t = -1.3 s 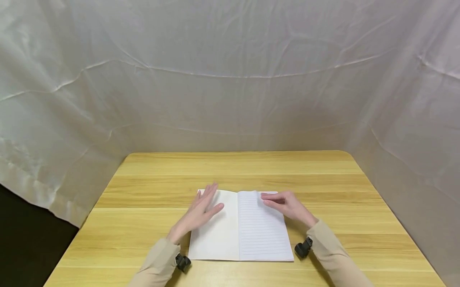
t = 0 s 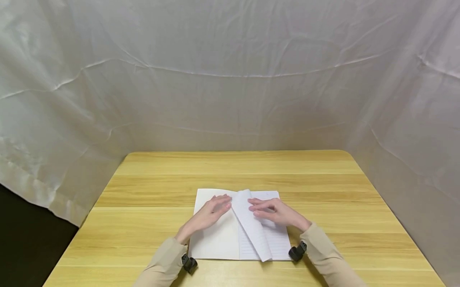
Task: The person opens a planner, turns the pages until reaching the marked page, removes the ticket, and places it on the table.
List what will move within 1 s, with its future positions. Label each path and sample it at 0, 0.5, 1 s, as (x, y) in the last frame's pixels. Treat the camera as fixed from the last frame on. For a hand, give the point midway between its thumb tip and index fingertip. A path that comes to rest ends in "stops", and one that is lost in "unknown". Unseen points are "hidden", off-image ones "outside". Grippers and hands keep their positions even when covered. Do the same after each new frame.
left hand: (232, 202) (225, 199) (216, 197)
right hand: (253, 212) (258, 205) (268, 203)

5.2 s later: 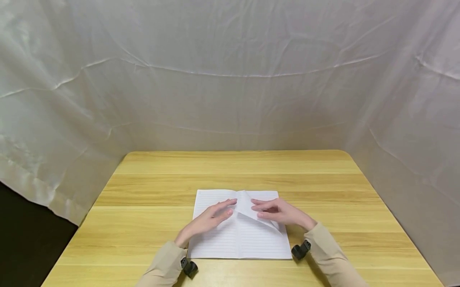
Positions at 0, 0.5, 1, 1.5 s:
left hand: (235, 206) (235, 207) (228, 204) (222, 200)
right hand: (256, 213) (255, 211) (264, 201) (270, 198)

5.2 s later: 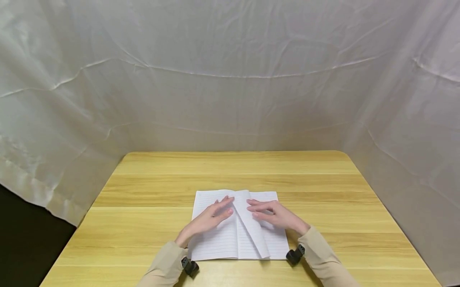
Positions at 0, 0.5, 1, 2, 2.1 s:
left hand: (234, 204) (227, 204) (218, 200) (227, 205) (230, 208)
right hand: (252, 212) (258, 204) (267, 200) (269, 196) (269, 196)

